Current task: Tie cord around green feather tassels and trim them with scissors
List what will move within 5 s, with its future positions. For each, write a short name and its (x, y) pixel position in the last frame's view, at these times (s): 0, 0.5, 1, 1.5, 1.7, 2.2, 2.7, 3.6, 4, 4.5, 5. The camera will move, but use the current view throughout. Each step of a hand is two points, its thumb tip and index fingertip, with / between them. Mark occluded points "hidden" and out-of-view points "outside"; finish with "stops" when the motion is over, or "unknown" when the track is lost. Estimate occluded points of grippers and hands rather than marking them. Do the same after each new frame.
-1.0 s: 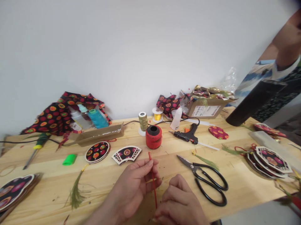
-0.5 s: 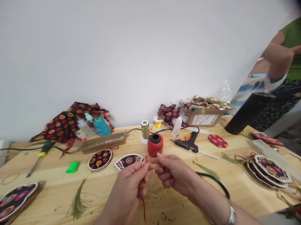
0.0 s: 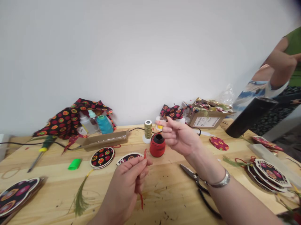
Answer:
red cord tassel: (142, 193) (131, 181) (145, 193) (150, 193) (149, 194) (142, 204) (145, 215) (138, 219) (136, 215) outside (146, 188)
black scissors: (200, 184) (200, 184) (200, 184) (200, 184) (200, 184) (200, 184) (200, 184) (205, 184) (182, 196) (169, 200) (170, 197)
left hand: (150, 159)/(151, 163) (133, 182)/(137, 190) (153, 196)/(155, 202) (156, 197)/(160, 200) (154, 196)/(157, 203) (132, 190)/(133, 171) (156, 187)/(157, 202) (148, 185)/(150, 187) (148, 183)/(150, 186) (152, 188)/(155, 185) (151, 187)/(156, 187)
right hand: (167, 119)/(161, 122) (219, 100)/(199, 107) (147, 196)/(142, 194) (148, 188)/(153, 195) (150, 181)/(154, 186) (154, 184)/(160, 190) (152, 183)/(157, 192) (213, 190)/(207, 182) outside/(172, 203) outside/(176, 220) (170, 217)/(173, 224)

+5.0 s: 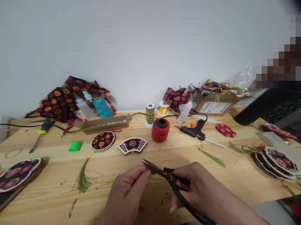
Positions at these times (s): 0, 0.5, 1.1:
red cord tassel: (147, 172) (134, 194) (136, 193)
black scissors: (173, 181) (199, 183) (207, 181)
left hand: (153, 171)/(158, 171) (139, 163)/(141, 164) (142, 166)/(144, 162)
right hand: (172, 200)/(175, 206) (211, 191)/(208, 194) (191, 152)/(195, 162)

